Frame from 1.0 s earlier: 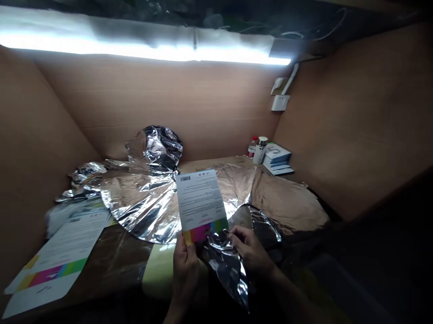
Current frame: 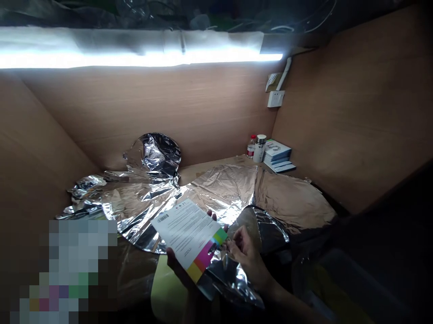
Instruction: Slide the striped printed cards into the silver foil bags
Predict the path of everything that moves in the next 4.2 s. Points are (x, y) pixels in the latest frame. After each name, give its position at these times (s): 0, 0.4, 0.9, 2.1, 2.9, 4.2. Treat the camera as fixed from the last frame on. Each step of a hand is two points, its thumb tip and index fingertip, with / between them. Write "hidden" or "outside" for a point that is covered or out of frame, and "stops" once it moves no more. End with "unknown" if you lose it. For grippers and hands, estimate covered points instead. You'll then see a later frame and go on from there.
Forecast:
white card sleeve with colored stripe: (190, 239) (180, 230) (180, 228) (228, 235) (225, 234) (222, 223)
small folded silver foil balloon: (233, 277) (210, 261) (204, 248) hidden hidden hidden
left hand: (169, 245)/(188, 213) (156, 232)/(182, 206) (164, 231)/(194, 204) (226, 209)/(227, 200) (223, 252)/(221, 241) (225, 244)/(226, 247)
right hand: (226, 236)/(231, 242) (215, 275)/(197, 259) (202, 301)/(198, 253) (233, 280)/(229, 246) (234, 276)/(235, 242) (233, 242)/(232, 238)

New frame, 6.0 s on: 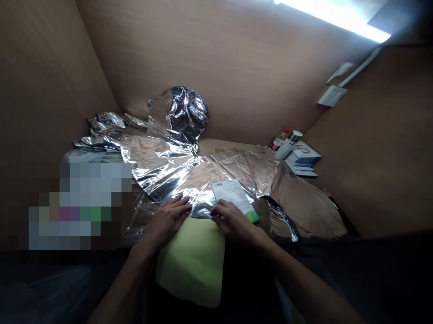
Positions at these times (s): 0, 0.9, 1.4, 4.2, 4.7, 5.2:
large silver foil balloon: (206, 178) (206, 178) (206, 178) (261, 201) (265, 214) (287, 226)
left hand: (190, 212)/(195, 206) (191, 214)/(193, 204) (219, 220)/(227, 210) (300, 236)/(308, 235) (288, 203)/(292, 194) (352, 292)/(375, 299)
right hand: (214, 217)/(213, 218) (246, 215)/(246, 219) (246, 222)/(247, 225) (333, 161)/(325, 166) (351, 261)/(333, 262) (426, 283)/(402, 278)

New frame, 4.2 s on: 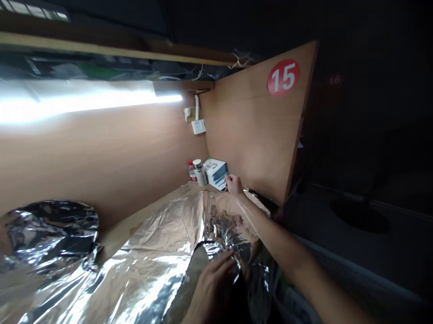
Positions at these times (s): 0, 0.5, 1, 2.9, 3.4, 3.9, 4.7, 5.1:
large silver foil balloon: (220, 234) (239, 237) (256, 237) (170, 218) (172, 236) (172, 239) outside outside
left hand: (234, 273)/(242, 260) (228, 227)/(227, 214) (285, 299)/(297, 287) (178, 216)/(184, 215) (186, 252)/(174, 243) (187, 254)/(170, 245) outside outside
right hand: (224, 173)/(224, 179) (284, 244)/(281, 253) (305, 233)/(300, 237) (176, 213)/(174, 202) (192, 207)/(200, 200) unknown

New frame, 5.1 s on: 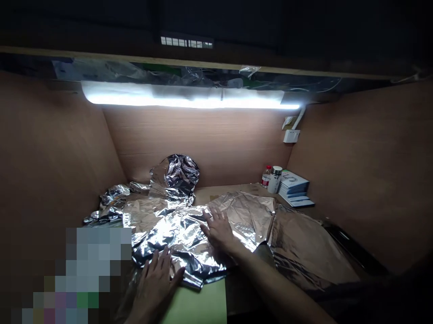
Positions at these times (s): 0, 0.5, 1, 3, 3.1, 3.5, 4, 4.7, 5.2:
large silver foil balloon: (184, 241) (191, 244) (204, 204) (262, 252) (258, 253) (271, 248) (284, 248) (281, 238) (283, 240)
left hand: (180, 269)/(170, 253) (182, 279)/(168, 247) (166, 239)/(171, 221) (238, 251)/(233, 238) (227, 243)/(216, 244) (262, 247)/(258, 246) (267, 267)/(269, 273) (263, 235)/(250, 246) (264, 252)/(261, 226)
right hand: (201, 229)/(202, 214) (198, 213)/(200, 212) (224, 179)/(228, 180) (291, 232)/(293, 219) (279, 240)/(281, 226) (265, 249)/(266, 232) (272, 291)/(265, 253) (284, 246)/(281, 221) (273, 265)/(264, 246)

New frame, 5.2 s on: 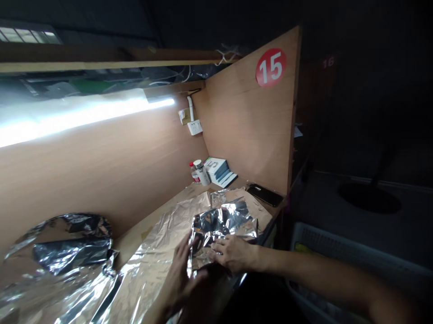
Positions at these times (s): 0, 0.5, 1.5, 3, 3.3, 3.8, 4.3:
large silver foil balloon: (220, 234) (220, 236) (213, 238) (208, 317) outside outside (200, 308)
white card sleeve with colored stripe: hidden hidden hidden outside hidden (159, 323) (165, 300)
left hand: (205, 264)/(197, 236) (195, 234)/(194, 250) (217, 236)/(216, 226) unknown
right hand: (219, 266)/(207, 255) (236, 216)/(240, 221) (231, 208)/(233, 206) (206, 299)/(203, 291) (188, 317)/(185, 307) (167, 309)/(162, 301) (195, 287)/(192, 286)

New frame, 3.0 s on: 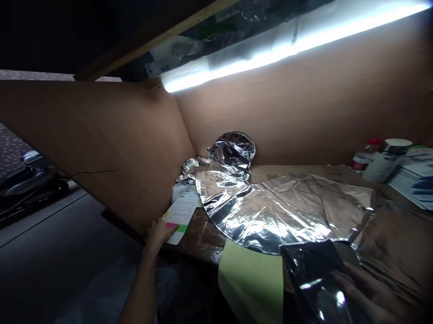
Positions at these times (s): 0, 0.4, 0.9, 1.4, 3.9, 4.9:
large silver foil balloon: (321, 283) (305, 282) (304, 259) (339, 277) (303, 267) hidden
white card sleeve with colored stripe: (179, 216) (175, 224) (280, 237) (293, 231) (285, 221) hidden
left hand: (179, 222)/(168, 219) (169, 230)/(165, 228) (265, 243)/(260, 231) (285, 237)/(279, 227) (275, 214)/(304, 215) unknown
right hand: (331, 274)/(320, 261) (319, 266)/(305, 252) (311, 243)/(297, 231) (346, 261)/(329, 252) (314, 260)/(307, 249) (298, 295)/(303, 257)

